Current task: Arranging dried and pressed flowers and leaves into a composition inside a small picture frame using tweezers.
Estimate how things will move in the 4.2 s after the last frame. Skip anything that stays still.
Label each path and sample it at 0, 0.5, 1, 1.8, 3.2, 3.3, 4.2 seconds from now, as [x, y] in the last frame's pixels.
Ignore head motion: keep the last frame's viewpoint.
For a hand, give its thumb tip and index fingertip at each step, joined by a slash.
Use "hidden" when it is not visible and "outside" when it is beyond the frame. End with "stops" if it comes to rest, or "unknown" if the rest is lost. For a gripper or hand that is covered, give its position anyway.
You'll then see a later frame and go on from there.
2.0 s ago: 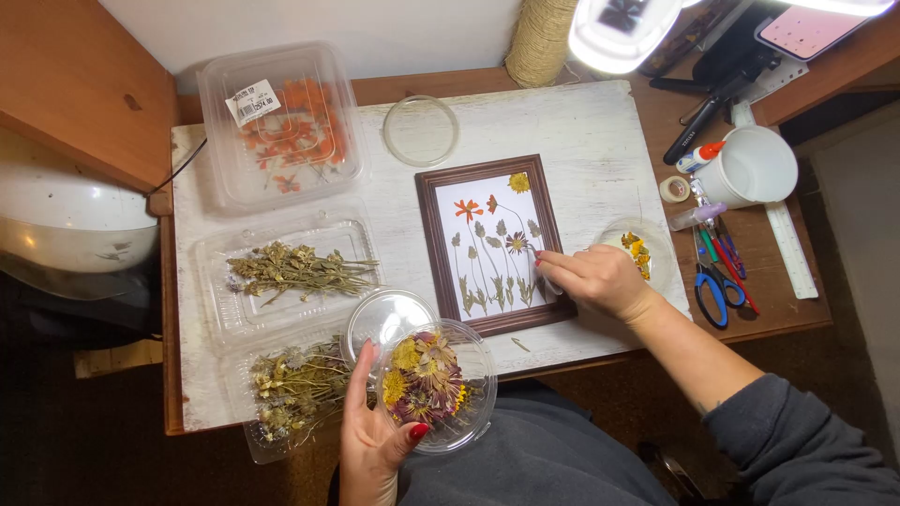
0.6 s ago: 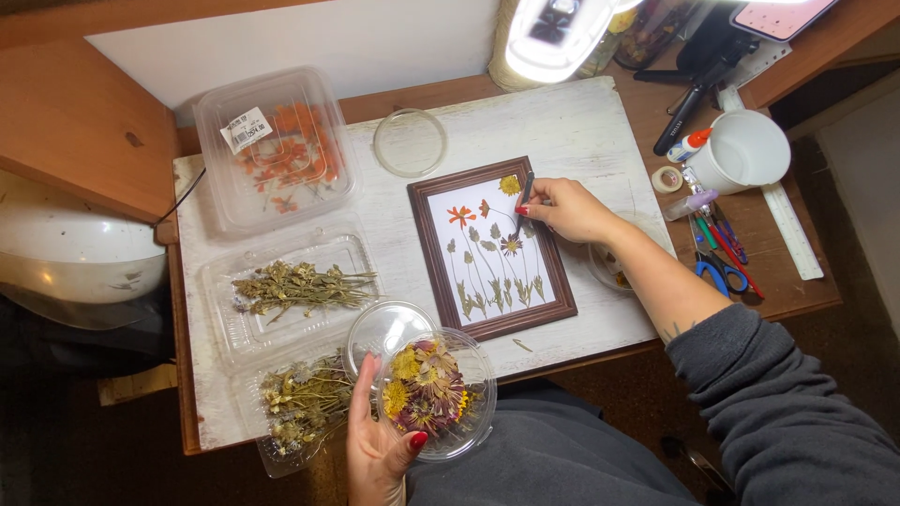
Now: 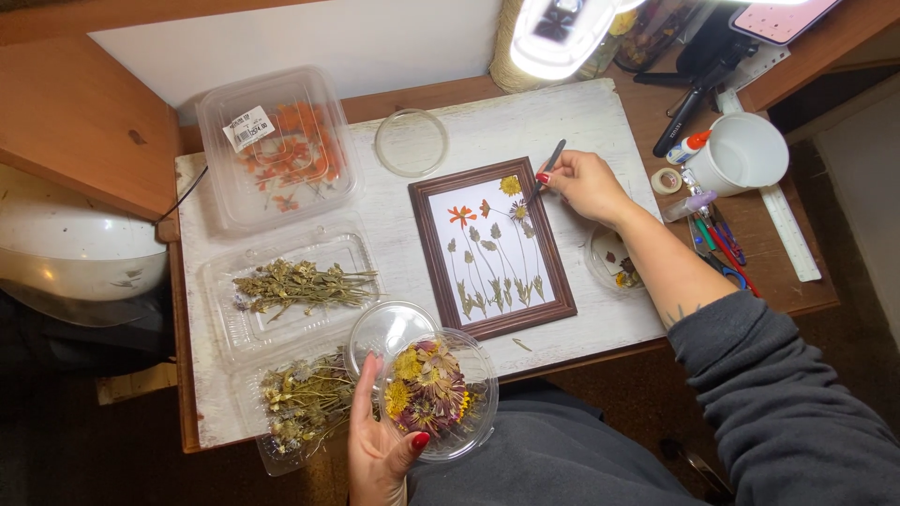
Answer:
metal tweezers: [547, 169] [546, 164] [517, 158] [511, 152] [604, 154] [603, 154] [479, 323]
purple pressed flower: [519, 211] [516, 205] [484, 195] [474, 186] [557, 180] [558, 179] [452, 361]
right hand: [543, 178]/[543, 178] [540, 174]/[541, 176] [511, 164]/[515, 170] [507, 161]/[506, 163] [598, 160]/[596, 161] [598, 159]/[596, 161] [480, 348]/[490, 343]

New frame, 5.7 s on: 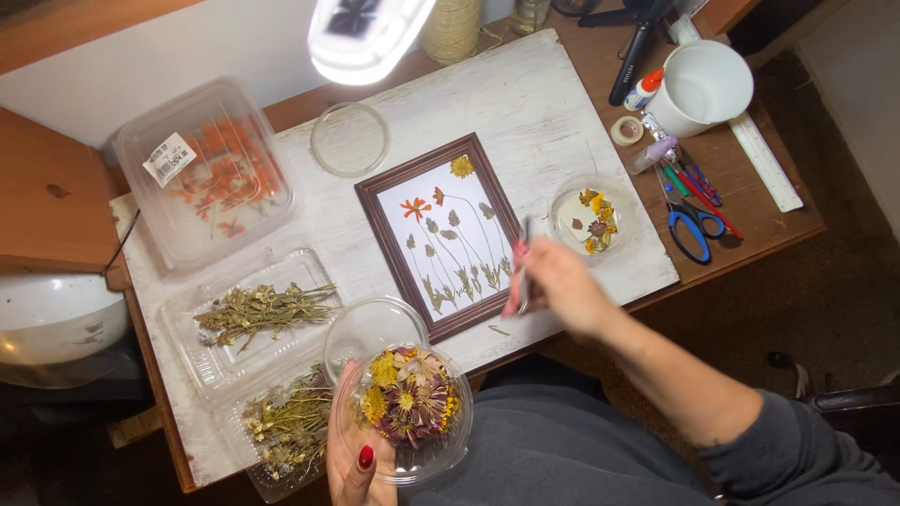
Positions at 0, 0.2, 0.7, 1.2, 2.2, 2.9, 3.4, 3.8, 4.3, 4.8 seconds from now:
metal tweezers: [525, 264] [490, 313] [462, 307] [537, 458] [536, 475] [549, 437] [564, 271] [573, 179] [581, 93] [598, 83]
round clear lidded tub of pressed flowers: [412, 410] [421, 409] [435, 431] [427, 419] [450, 413] [448, 418] [451, 422] [441, 413] [512, 98] [522, 80]
left hand: [373, 444]/[351, 363] [383, 443]/[360, 364] [403, 455]/[394, 366] [384, 407]/[389, 361] [401, 412]/[406, 363] [427, 421]/[414, 348] [437, 434]/[410, 360] [421, 429]/[390, 355] [377, 407]/[383, 373] [365, 388]/[380, 357]
right hand: [524, 249]/[518, 270] [486, 307]/[484, 321] [449, 325]/[450, 335] [509, 419]/[482, 413] [511, 437]/[495, 438] [516, 461]/[505, 424] [498, 374]/[508, 362] [486, 367]/[504, 374] [562, 92]/[564, 117] [582, 83]/[577, 107]

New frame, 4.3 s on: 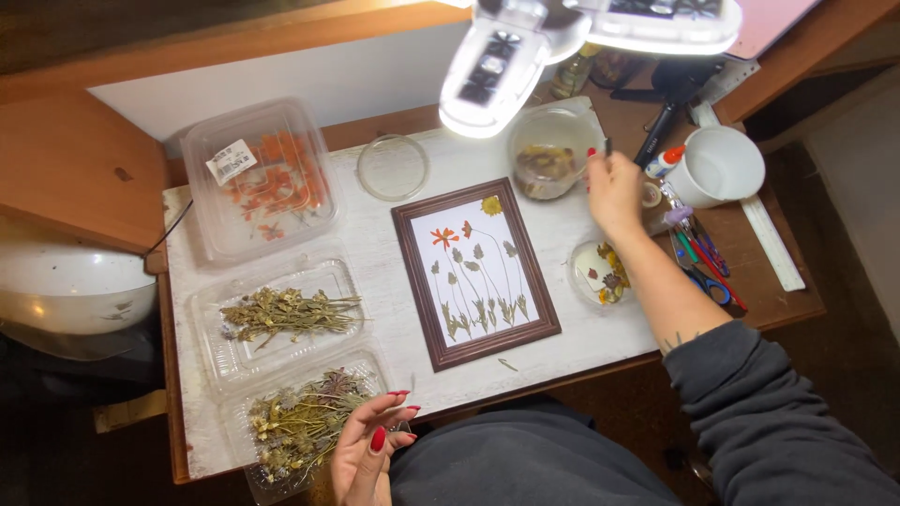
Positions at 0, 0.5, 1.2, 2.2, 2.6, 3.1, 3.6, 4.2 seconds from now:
metal tweezers: [607, 157] [623, 151] [578, 335] [563, 323] [471, 332] [366, 374] outside outside
round clear lidded tub of pressed flowers: [550, 155] [558, 140] [576, 158] stops
left hand: [380, 429]/[387, 396] [371, 408]/[387, 380] [427, 354]/[422, 337] [416, 389]/[416, 356] [378, 483]/[387, 442] outside outside outside
right hand: [590, 154]/[589, 176] [608, 148]/[600, 169] [561, 330]/[554, 310] [571, 306]/[564, 323] [475, 325]/[474, 340] [348, 382]/[370, 397] outside outside

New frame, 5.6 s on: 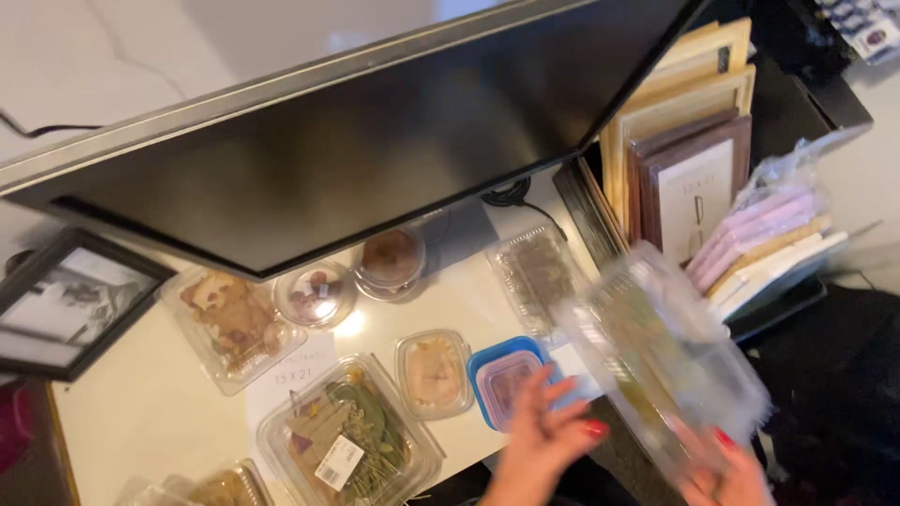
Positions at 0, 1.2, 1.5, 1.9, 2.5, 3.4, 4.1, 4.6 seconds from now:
clear clamshell box of pressed leaves: [661, 363] [725, 489] [686, 442] [757, 469] [762, 445] [740, 445] [780, 503] outside
left hand: [585, 436]/[550, 371] outside outside/[733, 502] unknown
right hand: [715, 448]/[696, 437] outside outside outside outside outside outside outside

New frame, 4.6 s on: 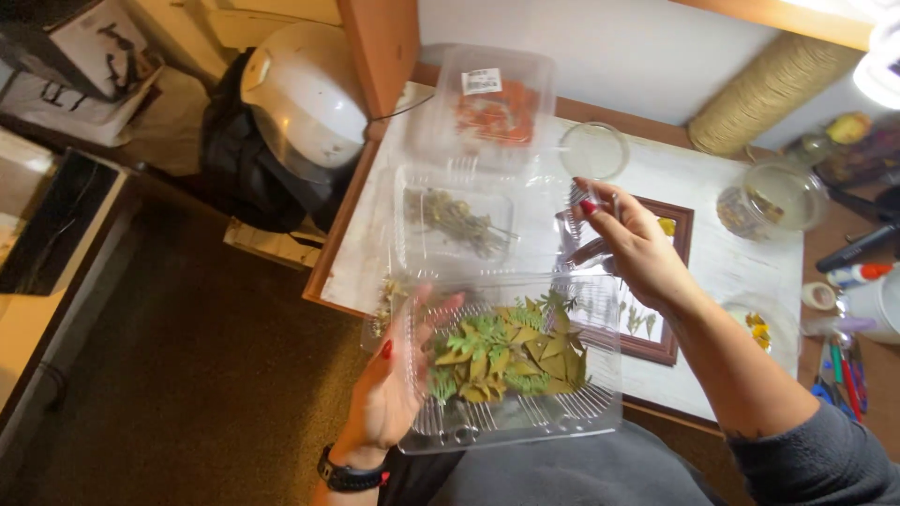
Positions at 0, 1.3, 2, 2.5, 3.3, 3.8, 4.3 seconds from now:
metal tweezers: [596, 242] [705, 304] [567, 322] [606, 327] [632, 366] [580, 419] [583, 424]
clear clamshell box of pressed leaves: [509, 358] [550, 380] [537, 379] stops
left hand: [391, 347]/[421, 280] [461, 342]/[450, 271] [461, 344]/[448, 272] [453, 342]/[446, 273] stops
right hand: [593, 209]/[579, 186] [707, 313]/[707, 278] [565, 343]/[567, 326] [599, 349]/[602, 338] [611, 379]/[615, 360] [582, 409]/[576, 384] [585, 410]/[577, 387]

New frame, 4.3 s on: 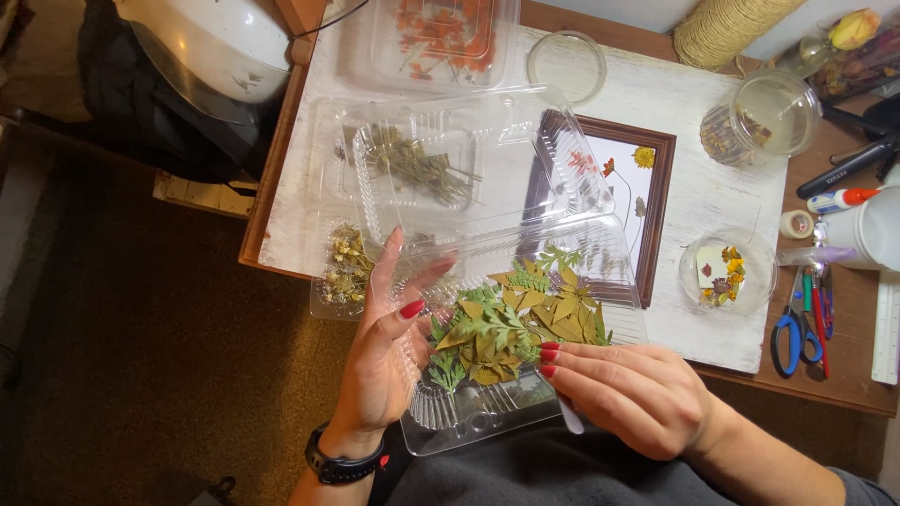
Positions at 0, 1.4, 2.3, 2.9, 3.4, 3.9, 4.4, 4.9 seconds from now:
metal tweezers: [562, 399] [561, 411] [568, 404] [677, 311] [545, 296] [491, 313] [495, 317] [502, 312]
clear clamshell box of pressed leaves: [517, 342] [512, 339] [514, 340] [494, 333] [501, 334] stops
green pressed leaf sprig: [503, 326] [505, 347] [507, 348] hidden hidden hidden hidden hidden
left hand: [412, 311]/[399, 230] [406, 319]/[390, 237] [410, 317]/[394, 240] [389, 320]/[371, 240] [404, 323]/[385, 239] [399, 324]/[382, 239] [401, 322]/[387, 240] [404, 323]/[389, 237]
right hand: [565, 382]/[557, 360] [568, 405]/[552, 380] [563, 395]/[557, 376] [658, 326]/[661, 316] [555, 319]/[548, 303] [513, 328]/[497, 309] [517, 335]/[500, 313] [523, 331]/[507, 312]

